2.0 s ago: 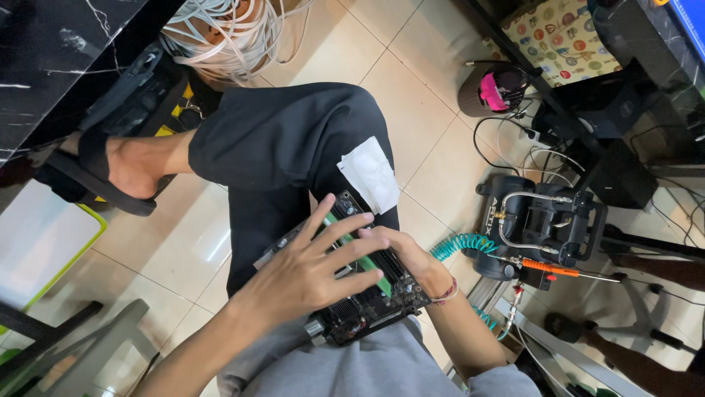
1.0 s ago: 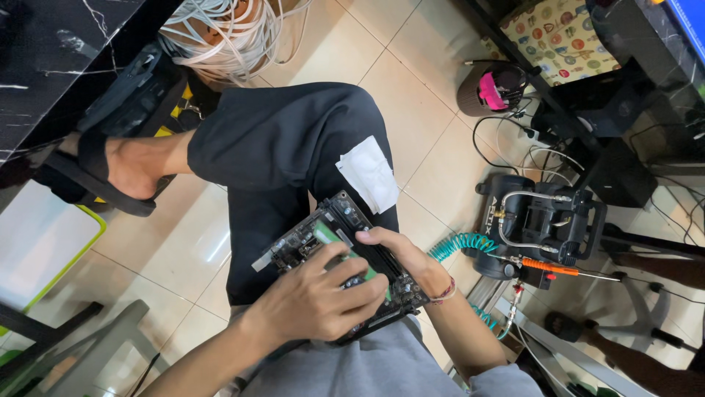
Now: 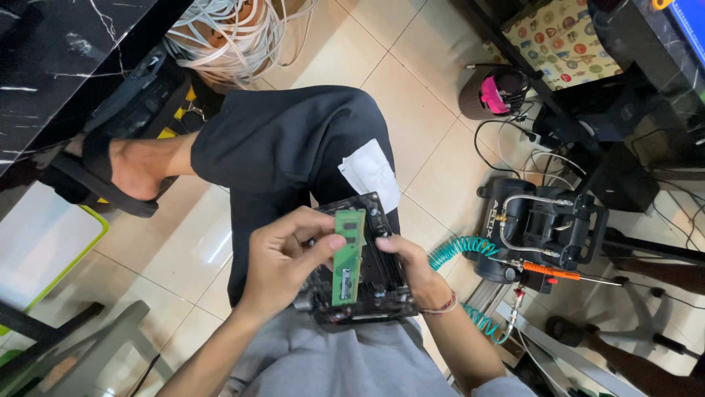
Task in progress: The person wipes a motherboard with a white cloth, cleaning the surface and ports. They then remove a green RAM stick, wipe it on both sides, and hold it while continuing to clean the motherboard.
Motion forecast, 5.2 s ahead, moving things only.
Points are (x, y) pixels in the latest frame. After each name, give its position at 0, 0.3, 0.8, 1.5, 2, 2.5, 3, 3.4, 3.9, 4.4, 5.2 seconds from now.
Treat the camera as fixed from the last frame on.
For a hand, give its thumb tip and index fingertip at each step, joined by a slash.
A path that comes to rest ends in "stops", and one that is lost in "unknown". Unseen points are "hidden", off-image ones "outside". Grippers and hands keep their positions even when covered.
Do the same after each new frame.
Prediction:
black motherboard: (355, 262) (342, 258) (331, 249) (329, 265) stops
green RAM stick: (347, 257) (343, 253) (334, 241) (331, 243) (325, 245) (337, 253) (349, 248) stops
white cloth wipe: (371, 174) (371, 174) (371, 174) (371, 174) (371, 174) (369, 167) (357, 227) (353, 232) (391, 208) (389, 218) (350, 248)
left hand: (336, 236)/(333, 223) (335, 229)/(330, 218) (324, 214)/(320, 204) (326, 214)/(325, 206) (322, 217)/(322, 209) (332, 222)/(331, 215) (343, 239)/(338, 214) (341, 234)/(338, 206) (342, 239)/(340, 212) (343, 243)/(342, 214) (334, 233)/(331, 210)
right hand: (366, 242)/(344, 239) (363, 247)/(339, 238) (366, 233)/(338, 233) (351, 257)/(344, 248) (397, 208)/(403, 215) (391, 177)/(393, 171) (360, 239)/(356, 223) (393, 230)/(373, 219) (411, 210)/(397, 200) (402, 219)/(387, 210) (375, 256)/(351, 252)

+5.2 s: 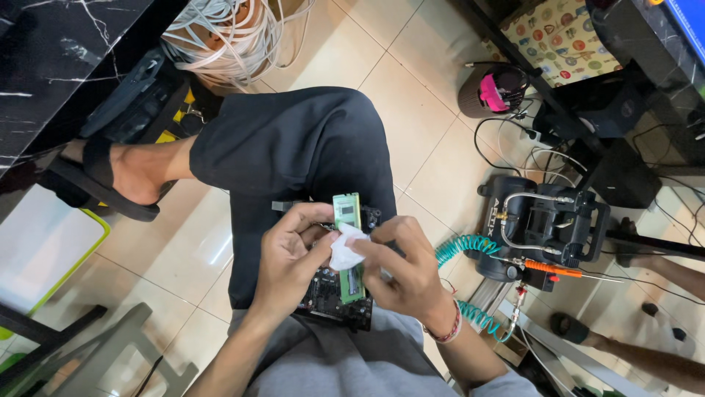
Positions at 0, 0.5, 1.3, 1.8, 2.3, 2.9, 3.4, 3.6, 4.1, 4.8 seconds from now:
green RAM stick: (349, 248) (346, 245) (351, 251) (350, 252) (348, 250) (348, 253) (360, 257) stops
white cloth wipe: (348, 247) (348, 254) (377, 214) (376, 208) (376, 200) (373, 210) (364, 203) (355, 198) (348, 196) (349, 197)
left hand: (333, 233)/(330, 210) (335, 233)/(331, 210) (341, 241)/(338, 216) (340, 242)/(337, 218) (339, 241)/(336, 216) (338, 244)/(337, 220) (354, 248)/(351, 224) (355, 250)/(352, 226) (356, 249)/(355, 231) (358, 250)/(357, 232)
right hand: (374, 255)/(350, 251) (385, 251)/(368, 246) (395, 214)/(384, 201) (383, 226)/(380, 198) (374, 230)/(385, 216) (401, 211)/(414, 196) (384, 218)/(395, 214) (388, 219)/(394, 211) (379, 230)/(391, 217) (384, 225)/(400, 213)

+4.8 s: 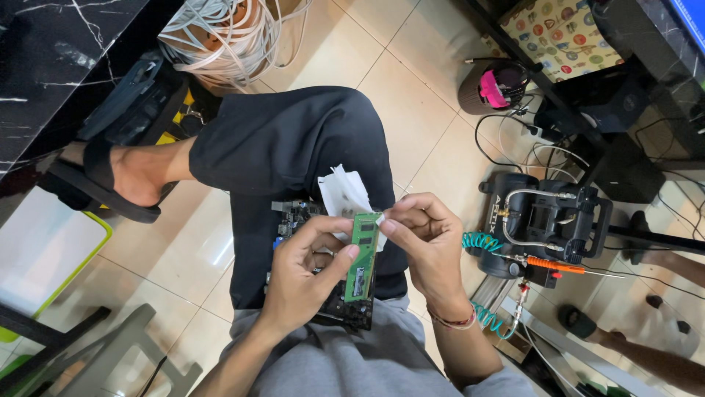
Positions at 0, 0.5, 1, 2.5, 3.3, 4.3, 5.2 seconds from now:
green RAM stick: (360, 257) (361, 258) (359, 256) (357, 261) (346, 247) (339, 242) (324, 228)
white cloth wipe: (347, 196) (347, 201) (344, 201) (350, 202) (360, 256) (337, 265) (343, 260)
left hand: (356, 250)/(355, 232) (356, 250)/(356, 235) (349, 244)/(348, 229) (349, 249)/(348, 233) (335, 238)/(332, 221) (324, 231)/(319, 215) (309, 220)/(301, 204)
right hand: (383, 224)/(399, 212) (384, 223)/(402, 214) (373, 230)/(392, 222) (375, 229)/(395, 219) (365, 241)/(379, 231) (352, 264)/(366, 242) (355, 267)/(369, 241)

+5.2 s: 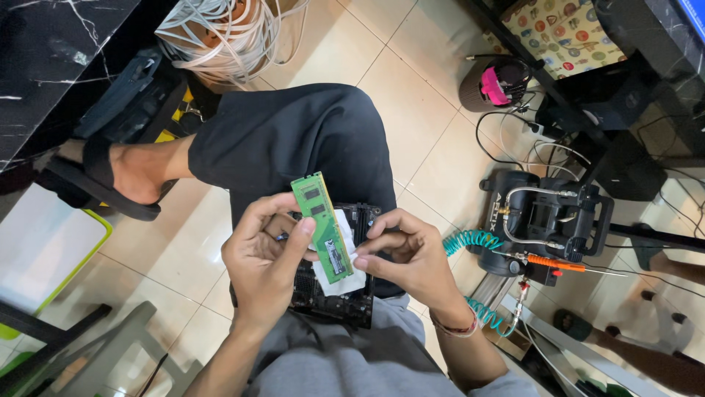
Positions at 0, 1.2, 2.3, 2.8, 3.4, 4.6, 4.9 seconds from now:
green RAM stick: (323, 227) (347, 246) (354, 260) (336, 238) (324, 224) (310, 205) (316, 205)
white cloth wipe: (343, 259) (341, 226) (347, 203) (339, 265) (341, 279) (353, 226) (349, 237)
left hand: (307, 219)/(300, 203) (336, 239)/(331, 221) (346, 249)/(344, 231) (322, 227)/(315, 210) (308, 223)/(303, 206) (320, 231)/(316, 226) (326, 232)/(322, 225)
right hand: (354, 266)/(368, 240) (364, 240)/(386, 223) (370, 230)/(392, 218) (351, 258)/(371, 239) (354, 267)/(373, 247) (369, 238)/(392, 223) (365, 242)/(384, 227)

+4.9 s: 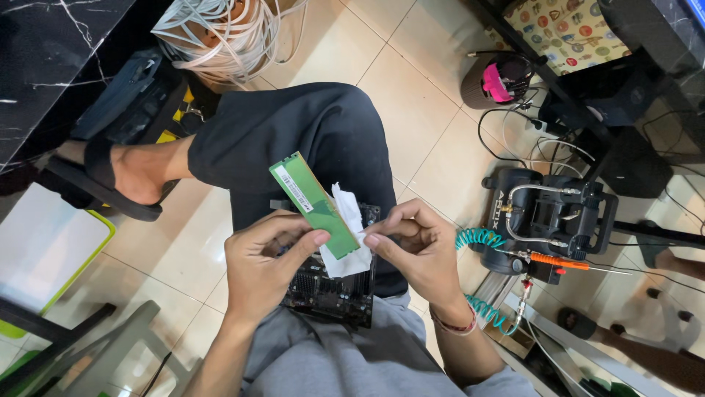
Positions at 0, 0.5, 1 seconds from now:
green RAM stick: (314, 206) (319, 208) (345, 225)
white cloth wipe: (348, 237) (345, 265) (341, 252)
left hand: (324, 232)/(321, 226) (327, 234)/(325, 228) (349, 251)/(342, 255)

